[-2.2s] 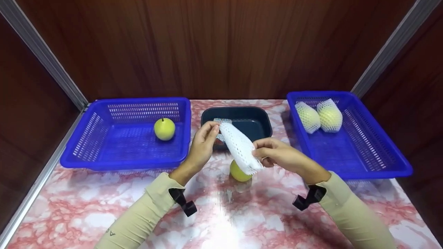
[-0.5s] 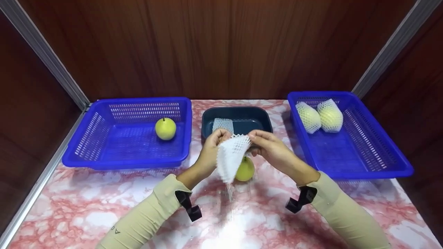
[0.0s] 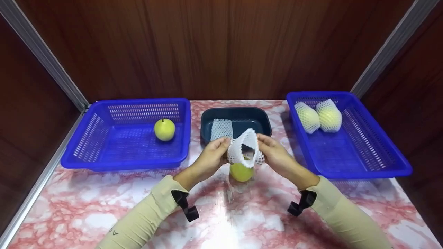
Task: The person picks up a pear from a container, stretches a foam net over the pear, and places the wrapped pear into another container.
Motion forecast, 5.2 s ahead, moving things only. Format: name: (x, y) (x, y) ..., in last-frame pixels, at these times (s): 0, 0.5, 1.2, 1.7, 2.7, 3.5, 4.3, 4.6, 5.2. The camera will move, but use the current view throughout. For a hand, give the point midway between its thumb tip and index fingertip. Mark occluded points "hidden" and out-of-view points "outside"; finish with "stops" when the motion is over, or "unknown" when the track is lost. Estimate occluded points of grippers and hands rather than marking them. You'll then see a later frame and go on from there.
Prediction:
white foam net: (246, 148) (245, 157) (244, 157) (240, 158) (241, 164) (242, 164) stops
left hand: (237, 141) (234, 148) (235, 155) (242, 162) (241, 166) stops
right hand: (254, 140) (255, 151) (254, 154) (253, 156) (251, 167) stops

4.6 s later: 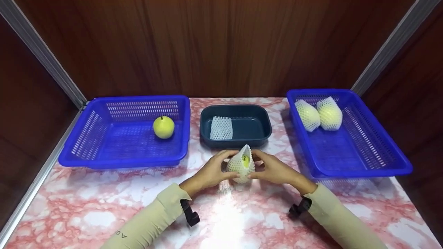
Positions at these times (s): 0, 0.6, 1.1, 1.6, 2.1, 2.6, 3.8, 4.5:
yellow pear: (241, 167) (241, 167) (241, 166) (243, 158) (245, 154) (248, 154) (308, 109) (327, 98)
white foam net: (241, 165) (241, 165) (241, 165) (243, 157) (245, 154) (247, 154) (307, 108) (327, 97)
left hand: (242, 161) (241, 164) (242, 163) (241, 155) (243, 150) (246, 150) (273, 145) (315, 159)
right hand: (249, 162) (248, 165) (248, 164) (250, 155) (250, 149) (251, 151) (312, 103) (331, 96)

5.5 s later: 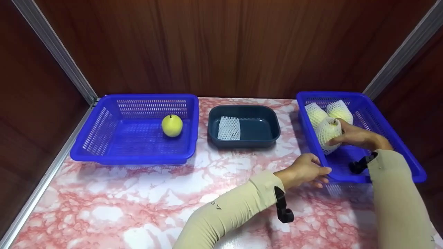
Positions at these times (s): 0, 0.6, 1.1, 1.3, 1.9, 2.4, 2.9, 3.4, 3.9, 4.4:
left hand: (329, 167) (329, 167) (330, 167) (330, 167) (330, 167) (330, 167) (329, 167) (323, 166) (303, 158) unknown
right hand: (331, 131) (329, 131) (327, 132) (328, 131) (328, 132) (328, 131) (329, 125) (329, 115) (333, 108) unknown

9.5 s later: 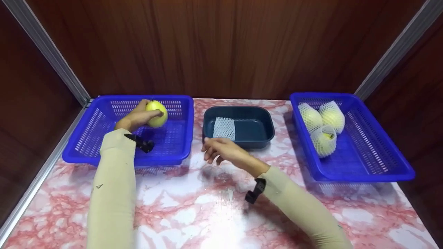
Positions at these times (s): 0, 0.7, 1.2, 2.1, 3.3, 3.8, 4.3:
yellow pear: (156, 114) (160, 113) (188, 129) (228, 163) (242, 176) (243, 170) (244, 168)
left hand: (163, 108) (167, 107) (193, 123) (234, 159) (244, 171) (245, 166) (247, 166)
right hand: (207, 144) (239, 132) (239, 133) (233, 159) (246, 173) (247, 168) (248, 167)

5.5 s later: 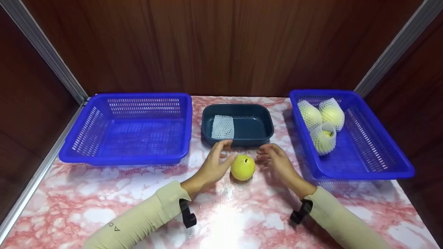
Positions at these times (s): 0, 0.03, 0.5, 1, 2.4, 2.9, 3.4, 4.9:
white foam net: (223, 127) (223, 127) (223, 127) (223, 127) hidden (228, 127) (230, 120) (231, 135)
left hand: (238, 145) (238, 144) (230, 122) (226, 107) unknown
right hand: (265, 146) (267, 144) (269, 136) stops

